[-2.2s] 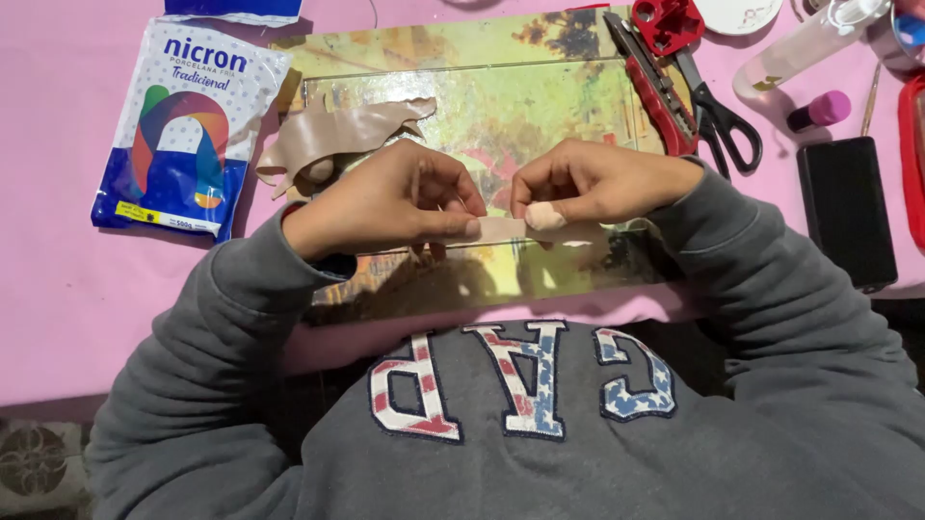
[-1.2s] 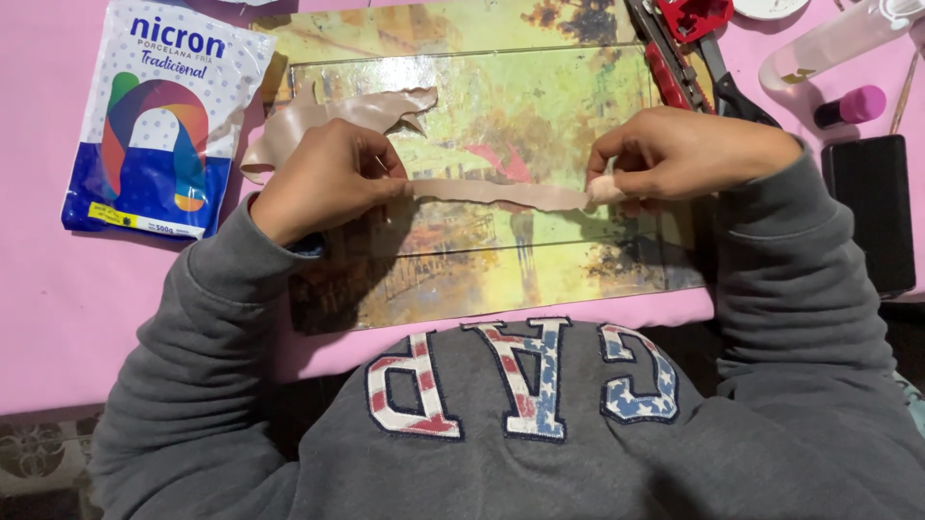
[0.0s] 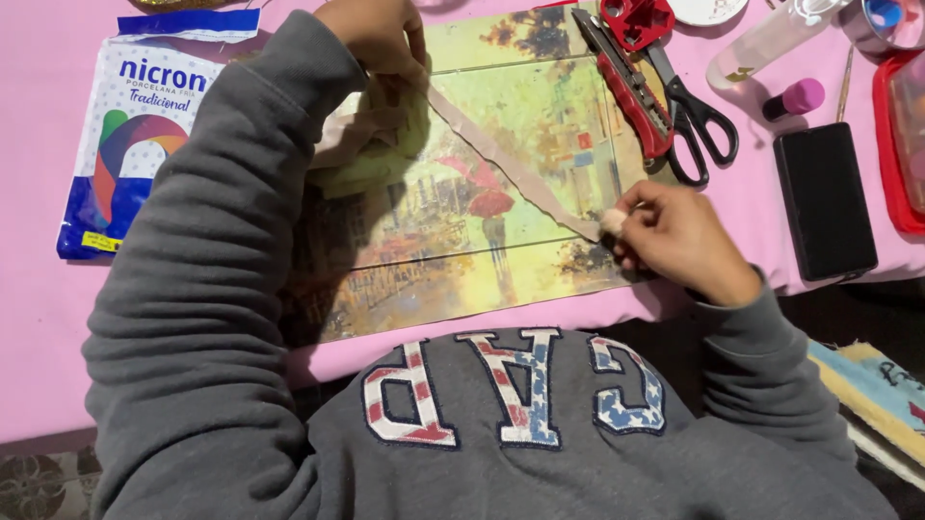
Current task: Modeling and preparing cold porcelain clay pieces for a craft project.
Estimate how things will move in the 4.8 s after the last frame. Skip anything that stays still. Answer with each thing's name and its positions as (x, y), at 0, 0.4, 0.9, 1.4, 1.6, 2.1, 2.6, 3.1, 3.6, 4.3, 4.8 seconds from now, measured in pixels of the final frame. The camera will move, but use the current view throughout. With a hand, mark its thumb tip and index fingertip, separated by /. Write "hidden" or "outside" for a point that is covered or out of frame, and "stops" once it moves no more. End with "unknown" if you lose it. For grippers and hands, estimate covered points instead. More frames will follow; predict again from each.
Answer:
thin beige clay strip: (509, 166) (507, 161) (509, 166) (513, 179) (474, 125) (463, 133) (479, 141) (493, 138) (462, 139) (515, 135) (456, 146)
left hand: (416, 86)/(414, 67) (410, 77)/(413, 65) (409, 74)/(417, 64) (441, 119)/(451, 106) (444, 137)/(457, 81) (466, 151)/(481, 120) (453, 121)/(463, 107) (460, 121)/(458, 106) (457, 153)/(462, 126) (439, 175)/(423, 131) (342, 141)/(339, 123)
right hand: (619, 226)/(611, 227) (710, 118)/(721, 108) (594, 162)/(598, 154) (473, 138)/(459, 134) (475, 150)/(466, 155) (471, 154)/(467, 168) (469, 178)/(468, 125) (481, 144)/(481, 113) (484, 137)/(481, 139) (522, 113)/(505, 95) (455, 134)/(440, 125)

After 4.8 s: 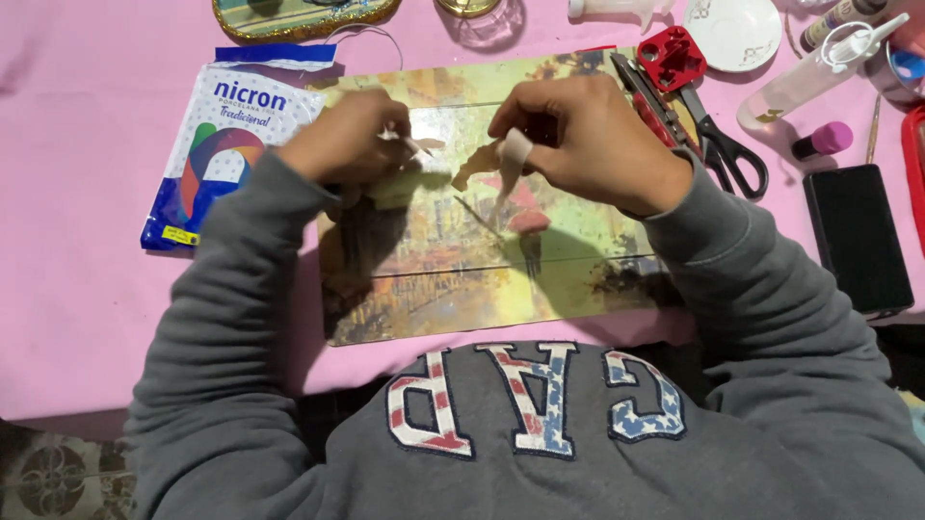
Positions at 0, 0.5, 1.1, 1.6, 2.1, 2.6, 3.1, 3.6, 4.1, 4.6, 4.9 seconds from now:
thin beige clay strip: (512, 159) (485, 79) hidden hidden hidden hidden hidden hidden hidden hidden hidden
flat beige clay sheet: (409, 147) (430, 103) hidden hidden hidden hidden hidden hidden hidden hidden hidden
beige clay lump: hidden hidden (340, 169) (340, 169) (340, 169) (343, 159) (345, 152) (437, 206) (450, 234) (452, 223) (454, 214)
left hand: (399, 156)/(397, 141) (406, 99)/(406, 47) (406, 126)/(500, 134) (389, 105)/(439, 143) (496, 137)/(487, 73) (381, 134)/(366, 157) (363, 182)/(330, 152) (436, 191)/(455, 174) (478, 185)/(460, 198) (402, 199)/(457, 159) (411, 140)/(487, 137)
right hand: (511, 148)/(499, 140) (474, 92)/(439, 77) (424, 127)/(447, 171) (477, 219)/(409, 116) (411, 145)/(415, 48) (565, 142)/(546, 178) (508, 84)/(508, 165) (433, 169)/(431, 143) (462, 205)/(424, 162) (388, 258)/(401, 188) (424, 212)/(451, 203)

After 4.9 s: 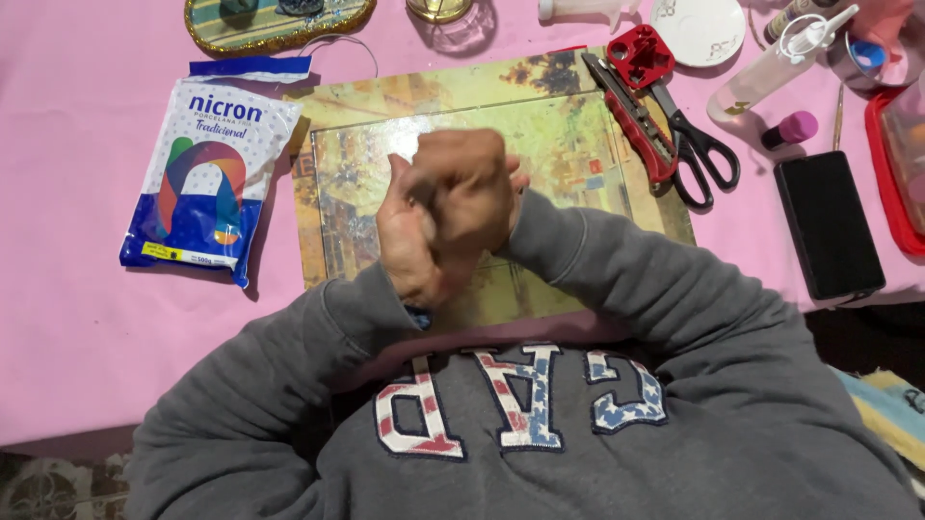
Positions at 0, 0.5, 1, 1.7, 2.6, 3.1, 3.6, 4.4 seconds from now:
beige clay lump: (426, 220) (383, 152) (412, 90) (425, 231) hidden hidden (445, 235) (445, 214)
left hand: (385, 149)/(458, 143) (335, 63)/(400, 92) (360, 95)/(442, 90) (411, 259)/(451, 223) (475, 330)/(475, 296) (457, 303)/(468, 298) (467, 263)/(448, 261) (479, 224)/(449, 189)
right hand: (398, 219)/(426, 209) (395, 196)/(349, 108) (385, 64)/(425, 82) (436, 245)/(407, 180) (480, 317)/(427, 263) (475, 304)/(436, 232) (447, 253)/(471, 214) (471, 120)/(409, 107)

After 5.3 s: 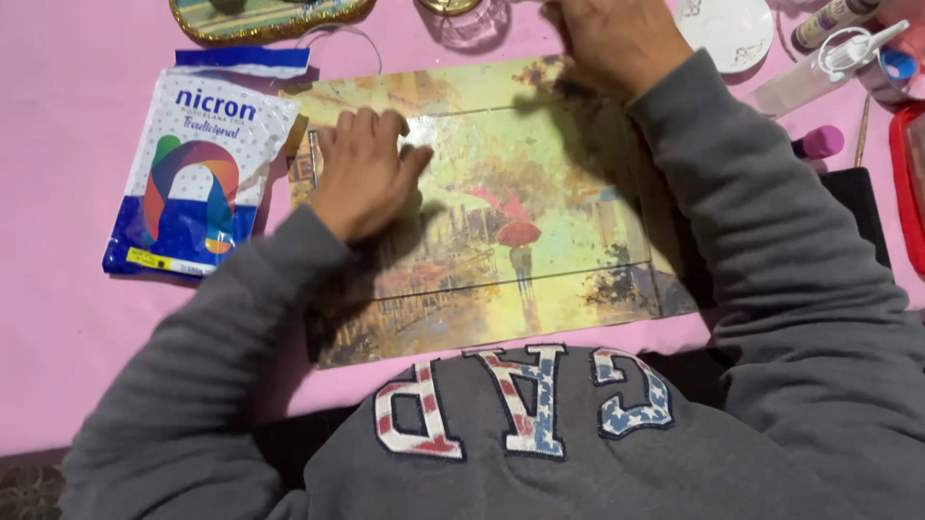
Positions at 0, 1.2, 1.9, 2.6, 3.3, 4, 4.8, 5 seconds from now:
translucent plastic syringe: hidden (532, 305) (514, 277) (519, 294) (513, 296) (511, 287) (523, 290) (521, 289)
left hand: (427, 152)/(400, 145) (502, 279)/(471, 253) (486, 264)/(462, 255) (493, 310)/(460, 304) (470, 307)/(431, 303) (475, 315)/(447, 285) (497, 301)/(450, 244) (475, 302)/(440, 246)

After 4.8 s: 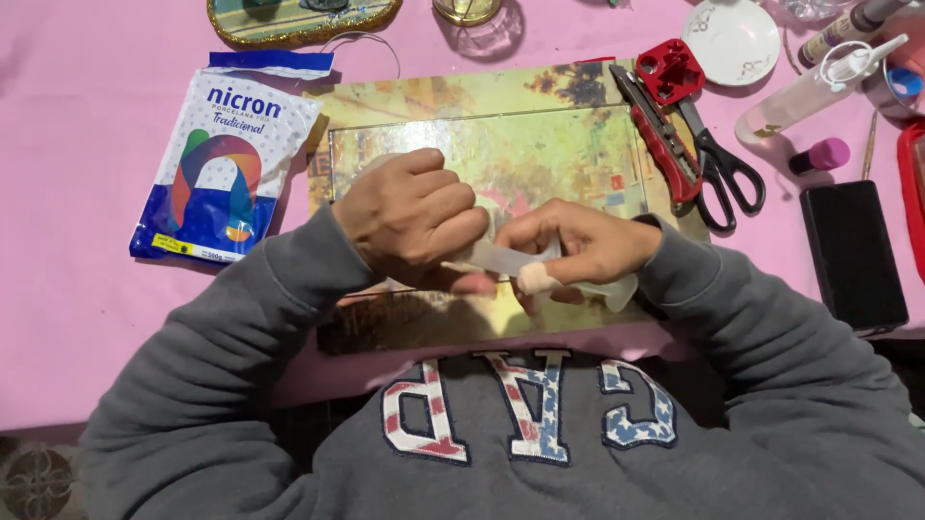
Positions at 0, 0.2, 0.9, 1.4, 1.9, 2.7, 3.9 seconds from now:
translucent plastic syringe: (523, 266) (521, 265) (517, 225) (527, 237) (527, 234) (526, 228) (529, 224)
small white syringe cap: hidden (464, 258) (468, 236) (471, 220) (481, 221) (475, 211) (476, 202)
left hand: (500, 283)/(457, 228) (479, 282)/(447, 231) (486, 176)/(448, 229) (487, 237)/(467, 216) (493, 239)/(488, 197) (486, 221)/(468, 197) (492, 213)/(482, 186)
right hand: (532, 285)/(510, 281) (531, 292)/(528, 294) (516, 244)/(518, 222) (516, 260)/(528, 266) (523, 258)/(526, 252) (525, 251)/(524, 242) (529, 246)/(526, 242)

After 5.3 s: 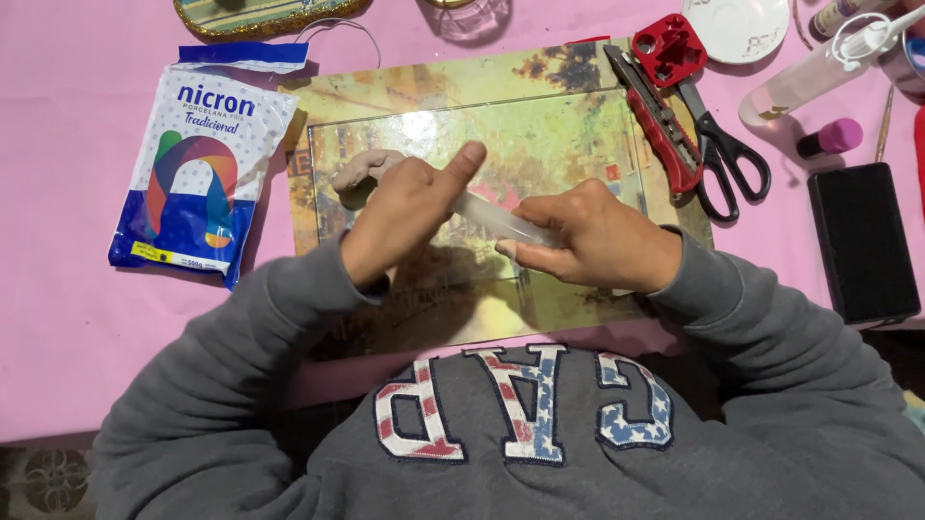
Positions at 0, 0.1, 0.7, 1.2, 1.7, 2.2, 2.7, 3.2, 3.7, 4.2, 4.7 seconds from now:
translucent plastic syringe: (509, 225) (510, 226) (532, 157) (524, 147) stops
small white syringe cap: hidden hidden (469, 192) (481, 203) (485, 210) (488, 215) (483, 207) (487, 211) (494, 219) (488, 216) (488, 211)
left hand: (468, 154)/(433, 232) (466, 157)/(447, 206) (454, 183)/(496, 177) (470, 203)/(495, 193) (481, 214)/(496, 203) (487, 222)/(501, 212) (479, 213)/(499, 202) (482, 217)/(500, 206) (490, 229)/(505, 219) (485, 226)/(504, 212) (486, 220)/(503, 211)
right hand: (520, 246)/(521, 239) (518, 245)/(523, 240) (541, 178)/(554, 175) (514, 216)/(510, 181) (501, 217)/(498, 215) (502, 229)/(507, 224) (506, 217)/(504, 208) (505, 218)/(507, 210) (510, 217)/(516, 215) (509, 216)/(511, 215) (506, 213)/(503, 217)

